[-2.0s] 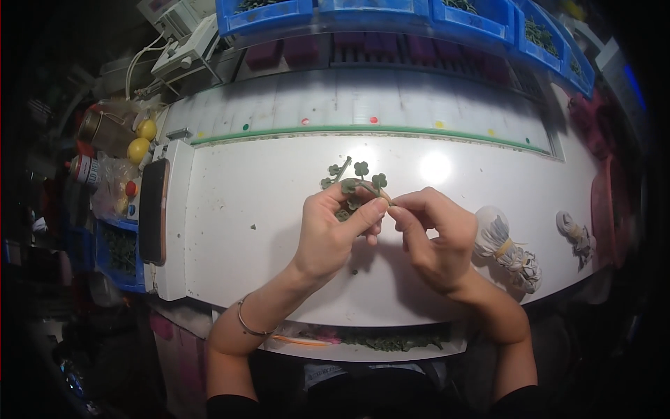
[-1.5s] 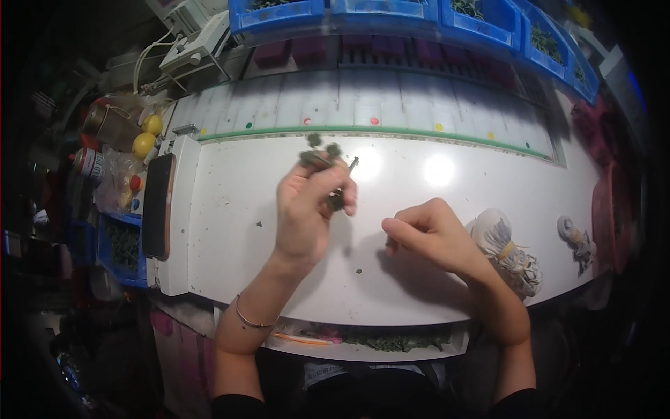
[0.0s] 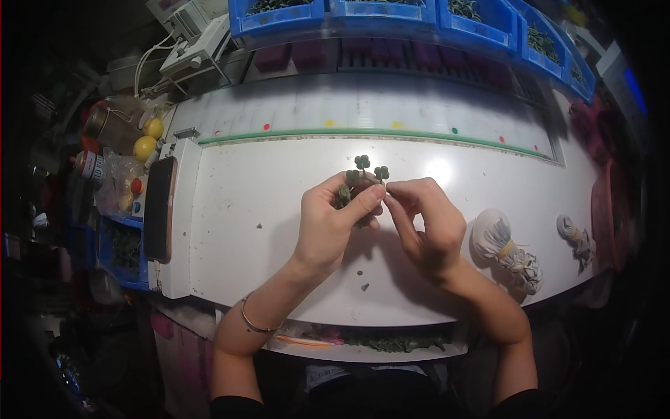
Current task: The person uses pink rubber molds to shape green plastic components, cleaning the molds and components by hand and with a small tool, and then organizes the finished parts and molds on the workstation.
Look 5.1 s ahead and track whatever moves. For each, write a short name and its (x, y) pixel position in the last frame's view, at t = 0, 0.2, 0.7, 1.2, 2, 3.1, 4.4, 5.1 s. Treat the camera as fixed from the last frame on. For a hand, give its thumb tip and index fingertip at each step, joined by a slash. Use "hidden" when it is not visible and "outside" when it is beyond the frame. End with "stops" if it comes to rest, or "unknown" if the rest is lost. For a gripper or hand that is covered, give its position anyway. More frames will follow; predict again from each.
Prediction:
green clover-shaped sprigs: (358, 182) (360, 187) (360, 177) (127, 179) hidden hidden hidden hidden
left hand: (378, 186)/(380, 186) (379, 192)/(381, 191) (375, 182)/(377, 182) (136, 178)/(139, 182) (298, 224)/(265, 186) (386, 70)/(379, 45) unknown
right hand: (391, 199)/(395, 189) (393, 205)/(397, 197) (397, 193)/(413, 227) (386, 242)/(411, 258) (386, 366)/(362, 340) (479, 81)/(482, 66) (438, 68)/(438, 47) (426, 68)/(423, 45)

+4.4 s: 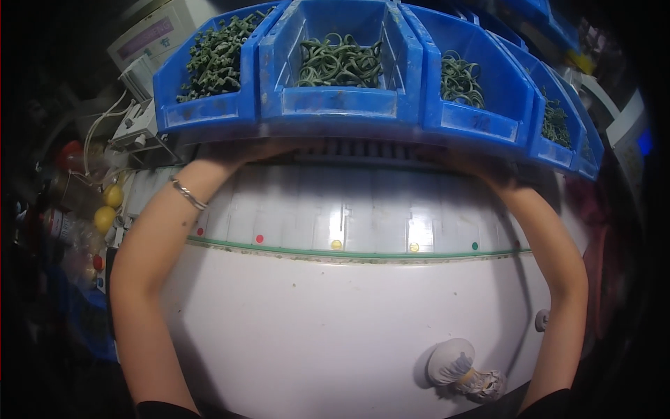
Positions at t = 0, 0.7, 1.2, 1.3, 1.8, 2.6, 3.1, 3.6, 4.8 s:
pink mold with blue writing: hidden hidden hidden hidden (273, 183) (256, 273) (255, 265) stops
wide pink mold: hidden hidden hidden hidden (315, 182) (300, 278) (300, 269) stops
pink mold with diagonal band: hidden hidden hidden hidden (359, 183) (347, 281) (347, 275) stops
pink rubber mold: hidden hidden hidden hidden (400, 184) (390, 281) stops
pink rubber mold: hidden hidden hidden hidden (433, 186) (425, 280) stops
pink rubber mold: hidden hidden hidden hidden (459, 189) (455, 277) stops
pink mold with yellow spot: hidden hidden hidden hidden hidden (487, 296) (501, 282) outside (139, 398)
right hand: (420, 150)/(423, 119) (406, 148)/(406, 115) (415, 159)/(417, 126) (420, 151)/(420, 114) (446, 222)/(445, 173) (439, 312)/(454, 247) (495, 302)/(514, 239) outside outside/(177, 409)

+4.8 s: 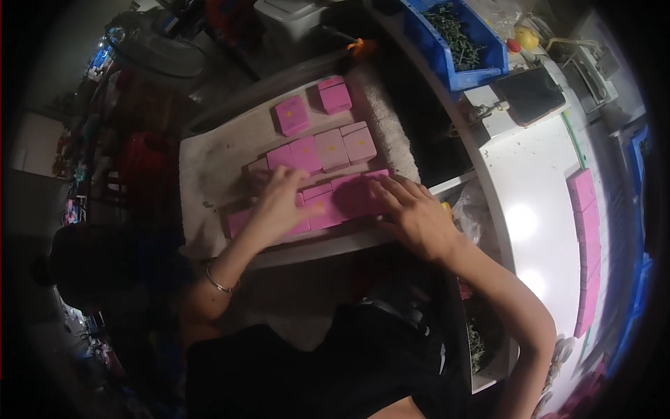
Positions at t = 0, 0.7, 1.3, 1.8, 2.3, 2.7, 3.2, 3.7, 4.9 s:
pink mold with red number: (334, 95) (334, 95) (330, 91) (551, 222) (589, 313) (568, 320) (558, 318) (556, 323) (555, 314)
dark rubber band: (332, 86) (332, 86) (445, 138) (558, 227) (596, 309) (580, 322) (562, 320) stops
green molded ring: hidden hidden hidden hidden hidden (566, 324) (553, 320) (550, 325) (551, 319)
left hand: (319, 211)/(305, 177) (311, 237)/(306, 188) (345, 94)/(314, 79) (533, 230)/(545, 163) (571, 320)/(606, 283) (549, 324)/(583, 288) (534, 324)/(566, 306) (536, 324)/(572, 310) (540, 323)/(566, 294)
right hand: (388, 219)/(381, 181) (356, 205)/(343, 177) (378, 237)/(380, 206) (565, 271)/(590, 257) (580, 323)/(595, 318) (574, 333)/(573, 333) (552, 333)/(550, 339) (546, 331)/(540, 316) (533, 331)/(566, 307)

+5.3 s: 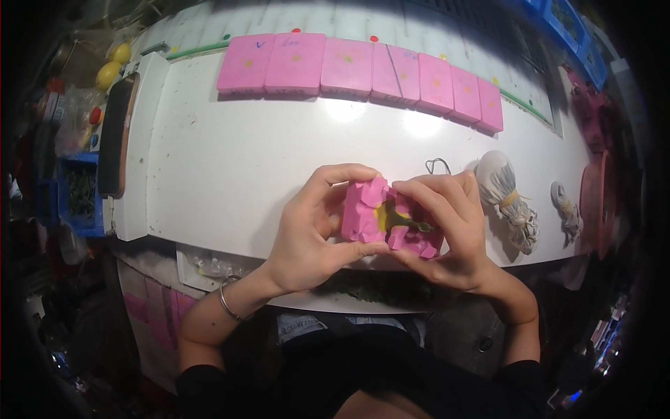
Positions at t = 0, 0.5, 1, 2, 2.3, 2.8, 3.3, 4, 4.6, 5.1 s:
pink mold with red number: (387, 218) (391, 219) (390, 223) (396, 182) (405, 170) stops
green molded ring: (398, 218) (402, 222) (399, 227) (446, 204) (475, 199) (463, 210) (477, 254) (455, 253) (483, 255) (477, 265)
pink rubber mold insert: (367, 212) (371, 210) (370, 213) (432, 175) (452, 208) (447, 218) (450, 264) (435, 257) (446, 286) (437, 293)
left hand: (382, 246)/(373, 172) (381, 246)/(372, 173) (381, 246)/(372, 175) (397, 218)/(403, 143) (431, 245)/(439, 188) (435, 233)/(455, 207) (432, 272)/(459, 252) (432, 271)/(430, 249) (464, 285)/(428, 290) (440, 290)/(417, 299)
right hand: (398, 244)/(403, 183) (403, 246)/(409, 190) (403, 251)/(406, 200) (434, 237)/(452, 126) (457, 219)/(465, 160) (441, 223)/(453, 192) (452, 277)/(471, 249) (433, 264)/(455, 251) (468, 276)/(478, 259) (467, 281)/(475, 270)

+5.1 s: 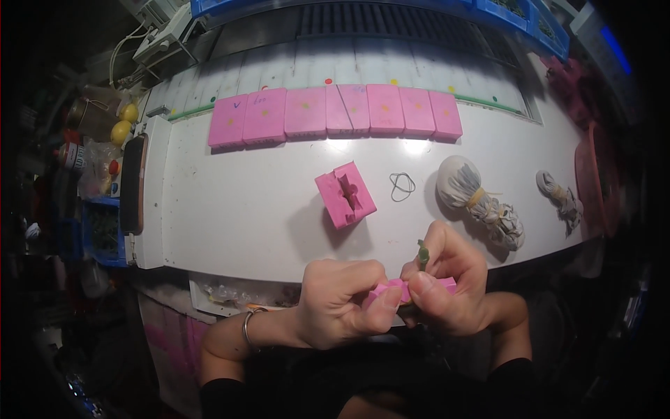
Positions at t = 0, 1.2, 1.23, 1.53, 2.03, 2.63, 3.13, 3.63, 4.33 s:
green molded ring: (422, 262) (420, 229) (420, 230) (408, 247) (405, 257) (415, 264) (419, 264) (418, 264) (385, 258)
pink rubber mold insert: (387, 292) (315, 262) (326, 268) (353, 287) (332, 293) (342, 291) hidden hidden (341, 282)
left hand: (390, 289)/(375, 301) (334, 245)/(352, 255) (357, 255)/(364, 255) (399, 277)/(391, 250) (379, 271)/(375, 246) (394, 273)/(397, 244) (392, 273)/(397, 249) (387, 269)/(404, 247) (394, 278)/(391, 244)
right hand: (411, 278)/(423, 268) (443, 185)/(412, 208) (444, 184)/(412, 206) (437, 197)/(411, 222) (431, 236)/(421, 236) (406, 289)/(407, 240) (408, 281)/(398, 249) (411, 279)/(397, 251) (405, 272)/(402, 250)

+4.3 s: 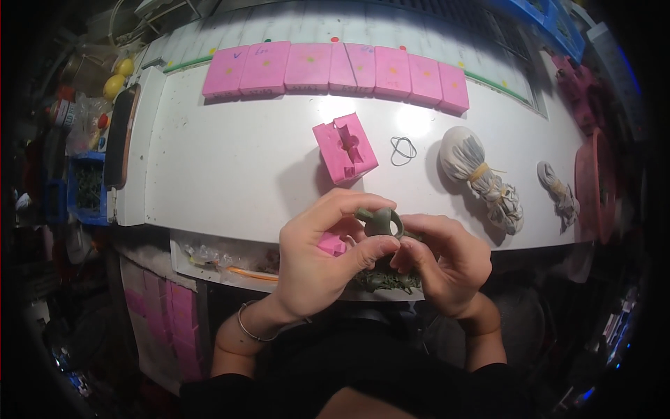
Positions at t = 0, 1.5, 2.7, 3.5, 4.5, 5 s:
pink rubber mold insert: (331, 245) (262, 207) hidden hidden hidden hidden
left hand: (390, 245)/(388, 207) (291, 179)/(277, 153) (258, 177)/(253, 161) (258, 177)/(257, 163) (261, 177)/(262, 166) (263, 176)/(265, 167)

